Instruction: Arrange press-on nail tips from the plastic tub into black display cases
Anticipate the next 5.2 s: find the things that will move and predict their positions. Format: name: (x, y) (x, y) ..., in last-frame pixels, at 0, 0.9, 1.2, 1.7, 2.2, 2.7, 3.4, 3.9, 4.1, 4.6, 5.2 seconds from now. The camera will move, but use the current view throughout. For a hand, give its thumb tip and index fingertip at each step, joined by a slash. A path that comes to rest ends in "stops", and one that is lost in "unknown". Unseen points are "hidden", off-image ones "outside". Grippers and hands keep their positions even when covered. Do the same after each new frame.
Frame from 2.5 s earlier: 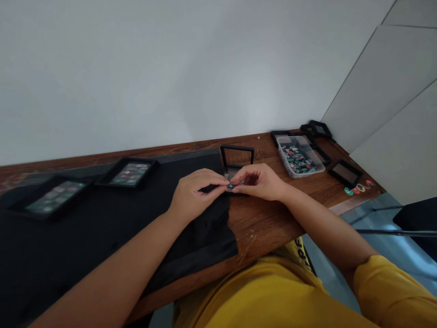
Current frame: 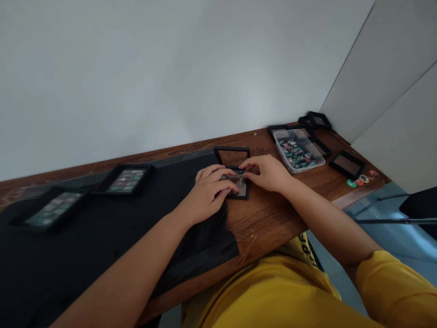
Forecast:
left hand: (226, 186)/(237, 192) (235, 187)/(233, 187) (237, 189)/(239, 186) (238, 193)/(237, 189) (230, 184)/(230, 180) (220, 178)/(221, 177) (223, 181)/(224, 174) (224, 181)/(224, 175) (226, 180)/(225, 175) (230, 178)/(225, 168) (234, 175)/(230, 164)
right hand: (245, 174)/(238, 169) (245, 176)/(240, 169) (250, 174)/(242, 172) (249, 177)/(243, 174) (244, 180)/(241, 177) (242, 184)/(240, 181) (244, 181)/(235, 169) (244, 185)/(236, 169) (243, 183)/(236, 168) (242, 179)/(236, 165) (244, 175)/(237, 161)

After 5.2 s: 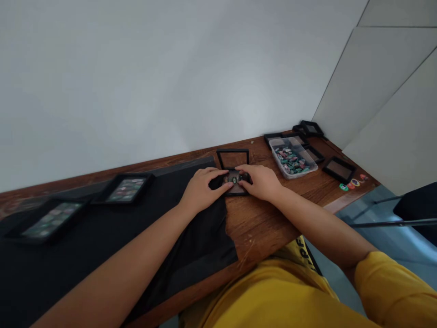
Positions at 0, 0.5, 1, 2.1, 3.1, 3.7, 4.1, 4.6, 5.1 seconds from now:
green patterned nail tip: hidden hidden hidden hidden hidden hidden (282, 160) (275, 152) (239, 189)
left hand: (232, 182)/(228, 171) (232, 183)/(231, 168) (230, 187)/(227, 175) (229, 186)/(228, 179) (228, 188)/(225, 177) (227, 186)/(225, 179) (232, 191)/(226, 177) (234, 183)/(228, 176) (234, 182)/(229, 176)
right hand: (241, 182)/(234, 168) (240, 183)/(231, 170) (238, 185)/(229, 171) (236, 185)/(227, 173) (236, 180)/(230, 168) (287, 165)/(282, 161) (285, 162)/(281, 160) (275, 156)/(273, 151) (245, 188)/(238, 190)

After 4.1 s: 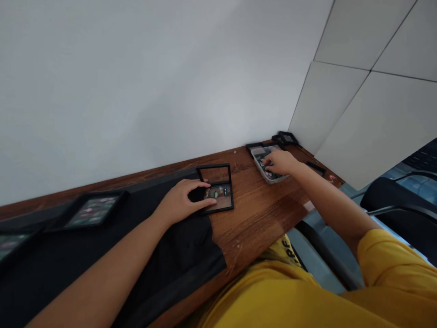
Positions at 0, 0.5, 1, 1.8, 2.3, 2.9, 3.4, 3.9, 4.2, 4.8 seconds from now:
green patterned nail tip: (264, 167) (257, 160) (224, 198) (226, 191) (226, 193) (227, 197) (235, 193) (230, 209) stops
left hand: (217, 200)/(210, 187) (219, 192)/(213, 187) (219, 192)/(213, 187) (209, 191)/(205, 182) (212, 192)/(209, 182) (221, 196)/(222, 198) (218, 209)/(223, 212) (216, 213)/(219, 218) (217, 212)/(217, 214) (217, 213)/(218, 213)
right hand: (267, 169)/(263, 167) (256, 164)/(255, 159) (230, 196)/(223, 199) (223, 192)/(225, 192) (223, 196)/(229, 192) (225, 199)/(227, 196) (236, 192)/(234, 192) (234, 204)/(228, 211) (234, 201)/(227, 206) (234, 206)/(226, 206)

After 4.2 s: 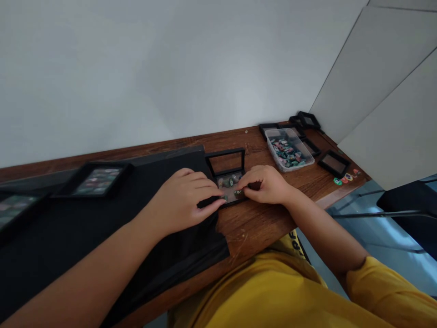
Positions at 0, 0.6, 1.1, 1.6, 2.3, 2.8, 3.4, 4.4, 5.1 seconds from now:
green patterned nail tip: (237, 193) (237, 194) (235, 193) (232, 194) (230, 193) (228, 195) stops
silvery glitter nail tip: hidden hidden hidden hidden hidden hidden hidden (288, 144) (234, 191)
right hand: (243, 187)/(235, 192) (242, 192)/(234, 191) (240, 192)/(235, 190) (236, 194)/(234, 193) (235, 194)/(229, 192) (229, 198)/(228, 195) (247, 170)/(249, 172) (291, 147)/(289, 145) (239, 188)/(234, 190)

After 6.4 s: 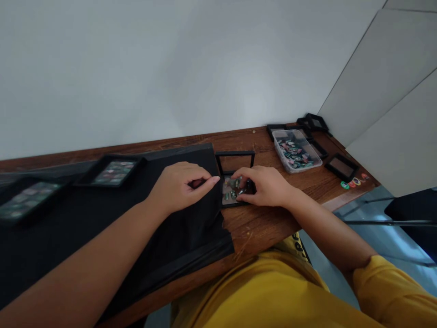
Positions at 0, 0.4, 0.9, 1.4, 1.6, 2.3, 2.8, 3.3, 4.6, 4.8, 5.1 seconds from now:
green nail tip: hidden hidden hidden hidden (291, 156) (279, 161) (245, 190) (241, 194) (238, 193) (236, 194) (234, 195)
left hand: (217, 176)/(207, 187) (217, 177)/(207, 188) (218, 178)/(207, 189) (229, 186)/(222, 194) (223, 180)/(217, 189) (225, 180)/(219, 187) (232, 188)/(228, 188) (240, 196)/(241, 191) (241, 200)/(235, 199) (242, 203)/(235, 202) (243, 196)/(231, 203)
right hand: (238, 197)/(231, 181) (247, 196)/(232, 191) (246, 186)/(235, 190) (295, 154)/(293, 150) (293, 158)/(290, 155) (280, 161)/(280, 162) (247, 192)/(247, 193) (243, 201)/(243, 196) (238, 214)/(235, 194) (235, 211)/(230, 194) (235, 199)/(229, 198)

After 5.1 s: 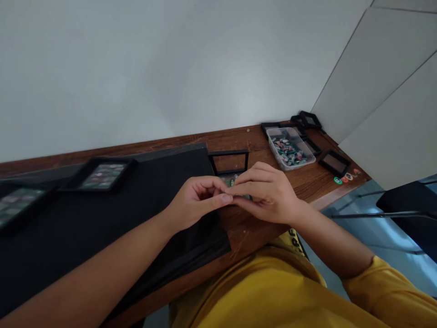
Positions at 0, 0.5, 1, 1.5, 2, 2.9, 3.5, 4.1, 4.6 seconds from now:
left hand: (238, 195)/(226, 202) (241, 205)/(235, 204) (210, 168)/(213, 178) (213, 171)/(213, 179) (208, 164)/(209, 175) (216, 174)/(212, 185) (232, 194)/(233, 196) (235, 193)/(241, 188) (237, 196)/(241, 192)
right hand: (229, 199)/(224, 198) (232, 205)/(225, 198) (243, 202)/(239, 196) (248, 193)/(242, 186) (245, 190)/(240, 183) (240, 190)/(239, 182) (240, 191)/(241, 185) (239, 192)/(245, 191) (239, 193)/(245, 192)

